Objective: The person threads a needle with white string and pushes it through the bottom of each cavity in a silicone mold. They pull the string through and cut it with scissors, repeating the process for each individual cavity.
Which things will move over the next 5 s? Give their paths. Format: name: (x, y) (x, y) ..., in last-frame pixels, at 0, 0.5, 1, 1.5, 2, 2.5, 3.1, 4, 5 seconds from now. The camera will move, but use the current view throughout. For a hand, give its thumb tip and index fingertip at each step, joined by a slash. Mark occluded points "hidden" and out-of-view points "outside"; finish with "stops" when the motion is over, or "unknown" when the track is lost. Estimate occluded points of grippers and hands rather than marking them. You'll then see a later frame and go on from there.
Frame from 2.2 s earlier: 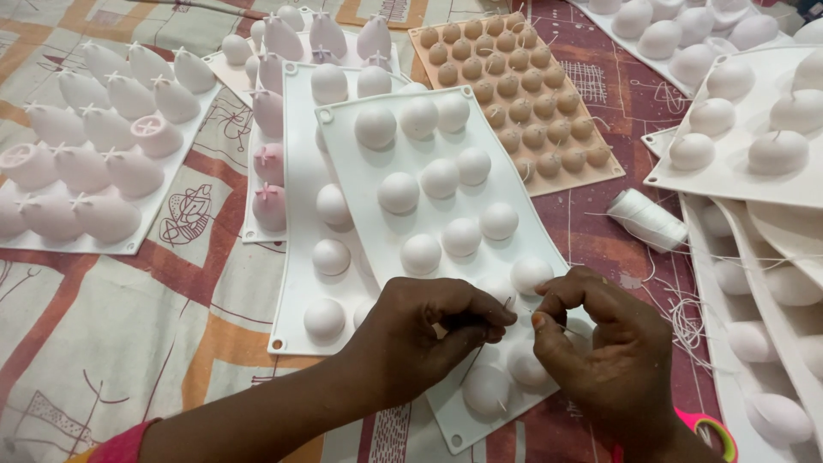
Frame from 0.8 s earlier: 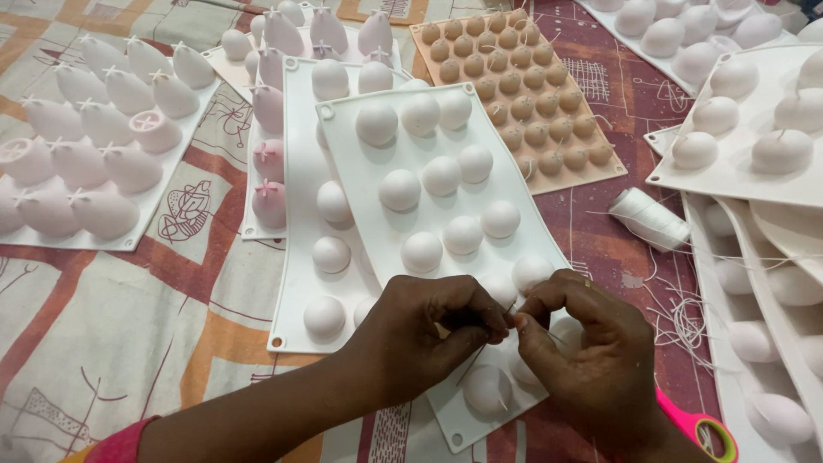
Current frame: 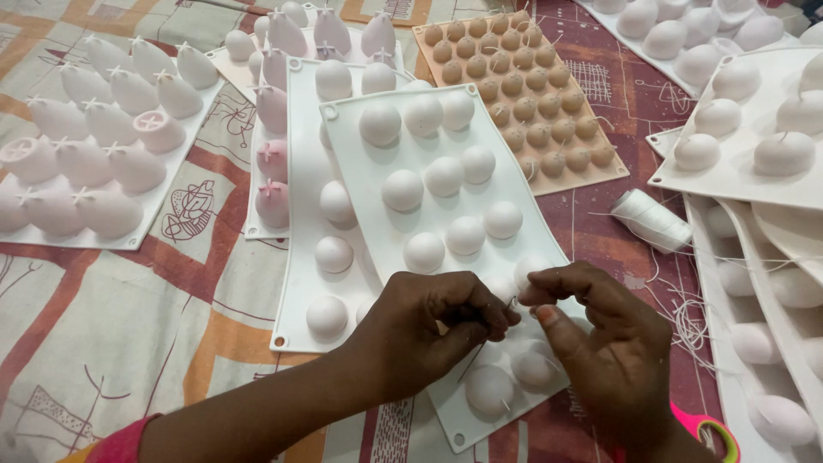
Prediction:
long metal needle: (487, 338) (483, 344) (481, 343) (476, 336) (467, 333) (481, 335) (481, 336) (484, 332) (491, 330)
left hand: (490, 333)/(498, 326) (489, 335)/(494, 330) (493, 331)/(490, 319) (501, 333)/(502, 314) (497, 318)/(491, 316) (490, 327)/(502, 315) (483, 331)/(497, 322) stops
right hand: (544, 316)/(535, 283) (527, 322)/(516, 295) (510, 329)/(507, 311) (517, 330)/(524, 308) (508, 329)/(506, 304) (528, 323)/(531, 310) (530, 317)/(530, 309) (517, 324)/(520, 301) (532, 319)/(522, 306)

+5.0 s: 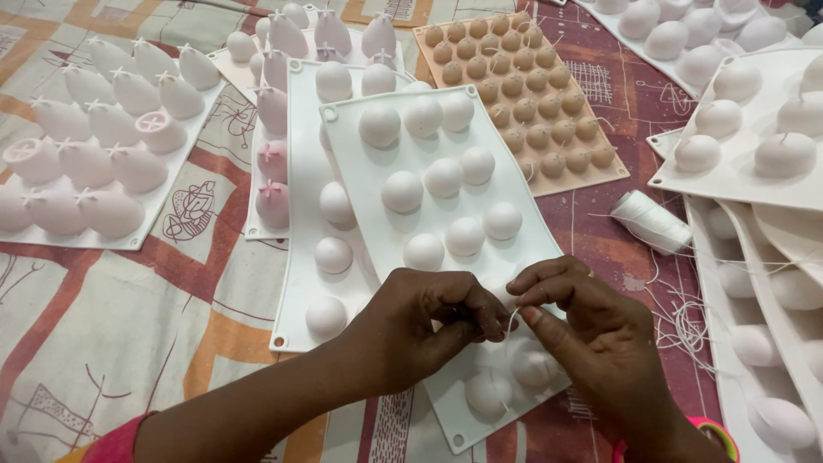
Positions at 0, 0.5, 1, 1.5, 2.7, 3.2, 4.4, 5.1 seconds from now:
long metal needle: (489, 329) (493, 317) (508, 300) (601, 197) (478, 296) (471, 217) (554, 251) (577, 257)
short piece of white string: (512, 319) (520, 305) (516, 302) (633, 238) (488, 363) (473, 311) (591, 221) (612, 222)
left hand: (483, 331)/(488, 330) (485, 328)/(495, 314) (482, 310)/(483, 291) (433, 356)/(472, 349) (458, 266)/(466, 237) (446, 275)/(468, 260) (462, 315)/(477, 313) (447, 325)/(464, 300)
right hand: (530, 319)/(520, 306) (561, 313)/(544, 269) (537, 311)/(536, 290) (632, 249)/(633, 243) (487, 329)/(482, 330) (530, 367)/(521, 339) (560, 243)/(546, 255) (593, 242)/(573, 250)

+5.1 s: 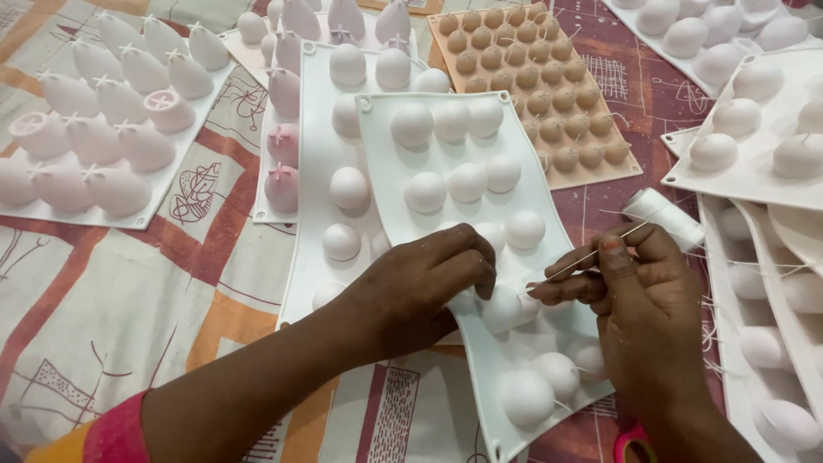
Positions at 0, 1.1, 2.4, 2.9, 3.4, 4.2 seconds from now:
white silicone mold with fifteen round cavities: (489, 242) (488, 246) (480, 218) (484, 222) (484, 230) (490, 253)
short piece of white string: (633, 219) hidden (487, 261) hidden hidden hidden
left hand: (461, 316)/(481, 291) (467, 327)/(517, 293) (479, 255)/(482, 237) (476, 280)/(480, 250) (470, 291)/(478, 240) (444, 346)/(486, 316)
right hand: (613, 237)/(591, 246) (689, 239)/(672, 230) (483, 290)/(487, 274) (480, 310)/(490, 302) (468, 335)/(473, 314) (698, 257)/(651, 251)

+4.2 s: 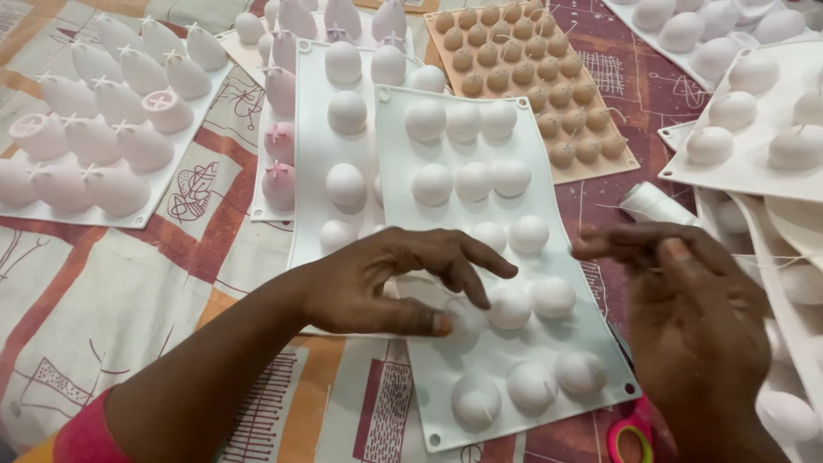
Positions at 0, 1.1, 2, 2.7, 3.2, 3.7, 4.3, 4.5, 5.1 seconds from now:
long metal needle: hidden (425, 240) (466, 305) (463, 310) (464, 298) (484, 321) (489, 322) stops
short piece of white string: hidden hidden hidden (521, 299) (501, 296) (534, 296) (522, 294) (519, 293) (515, 287)
left hand: (441, 340)/(482, 309) (418, 198)/(430, 218) (471, 265)/(495, 256) (489, 311)/(503, 293) (490, 306)/(483, 308) (489, 312)/(507, 311) (492, 315)/(492, 289) (496, 318)/(493, 285) (497, 322)/(499, 280)
right hand: (694, 245)/(646, 240) (473, 321)/(476, 310) (617, 281)/(631, 277) (539, 313)/(531, 307) (509, 318)/(505, 297) (542, 307)/(550, 292) (526, 305)/(537, 294) (524, 308)/(535, 294) (516, 305)/(527, 291)

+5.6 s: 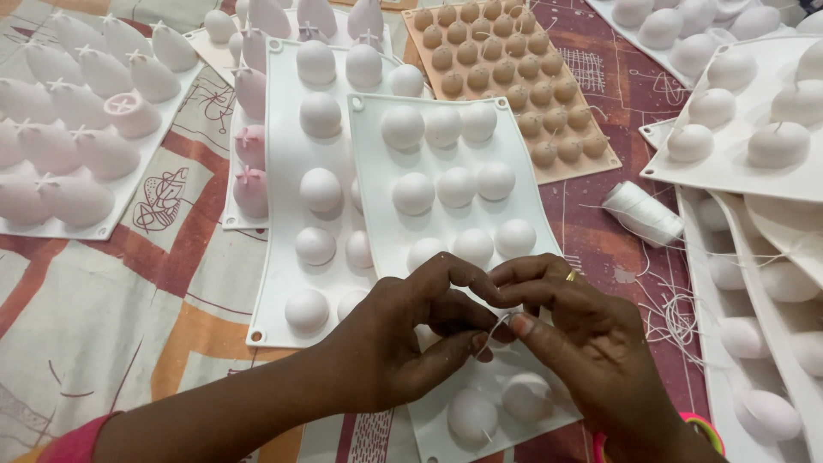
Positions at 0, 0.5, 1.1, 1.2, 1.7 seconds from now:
long metal needle: (489, 329) (497, 316) (502, 328) (546, 300) (644, 180)
short piece of white string: (494, 329) (491, 320) (514, 319) (605, 280) (637, 223)
left hand: (479, 343)/(487, 293) (475, 338)/(482, 290) (480, 333)/(483, 281) (481, 324)/(480, 271) (519, 350)/(521, 294)
right hand: (520, 320)/(499, 298) (530, 322)/(518, 322) (543, 320)/(538, 308) (608, 283)/(602, 283) (647, 243)/(644, 222)

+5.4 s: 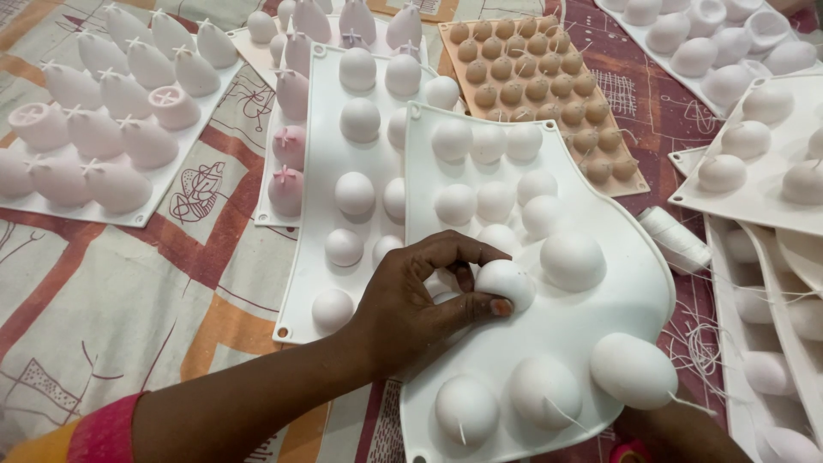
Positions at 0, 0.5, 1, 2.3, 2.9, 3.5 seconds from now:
white silicone mold with fifteen round cavities: (521, 251) (520, 252) (527, 266) (510, 268) (519, 272) (520, 279)
long metal needle: hidden hidden (494, 275) (610, 303) (619, 303) (587, 317)
left hand: (505, 315)/(504, 269) (505, 316)/(505, 271) (512, 332)/(508, 293) (525, 356)/(527, 319) (540, 371)/(547, 337) (542, 347)/(545, 340)

